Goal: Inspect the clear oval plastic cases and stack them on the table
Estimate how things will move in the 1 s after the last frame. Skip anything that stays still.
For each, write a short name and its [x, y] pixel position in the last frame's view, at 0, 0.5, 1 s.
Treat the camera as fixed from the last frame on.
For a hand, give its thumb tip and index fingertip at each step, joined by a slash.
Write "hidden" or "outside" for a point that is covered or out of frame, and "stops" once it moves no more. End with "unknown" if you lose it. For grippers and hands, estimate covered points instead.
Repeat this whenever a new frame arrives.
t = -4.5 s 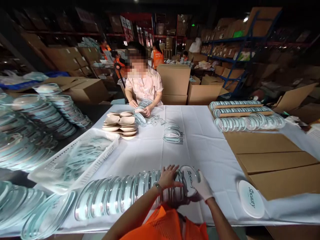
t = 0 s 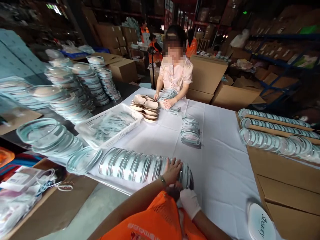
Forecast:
left hand: [182, 186]/[183, 163] [169, 182]/[173, 157] [169, 179]/[172, 156]
right hand: [185, 196]/[183, 199] [172, 158]/[175, 157] [173, 181]/[171, 186]

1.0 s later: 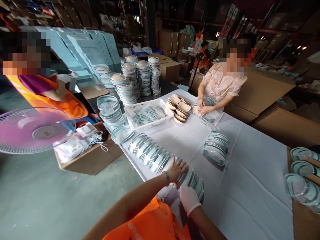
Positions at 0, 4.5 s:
bunch of clear oval plastic cases: [160, 161] [143, 143]
left hand: [179, 186]/[189, 166] [152, 162]/[163, 145]

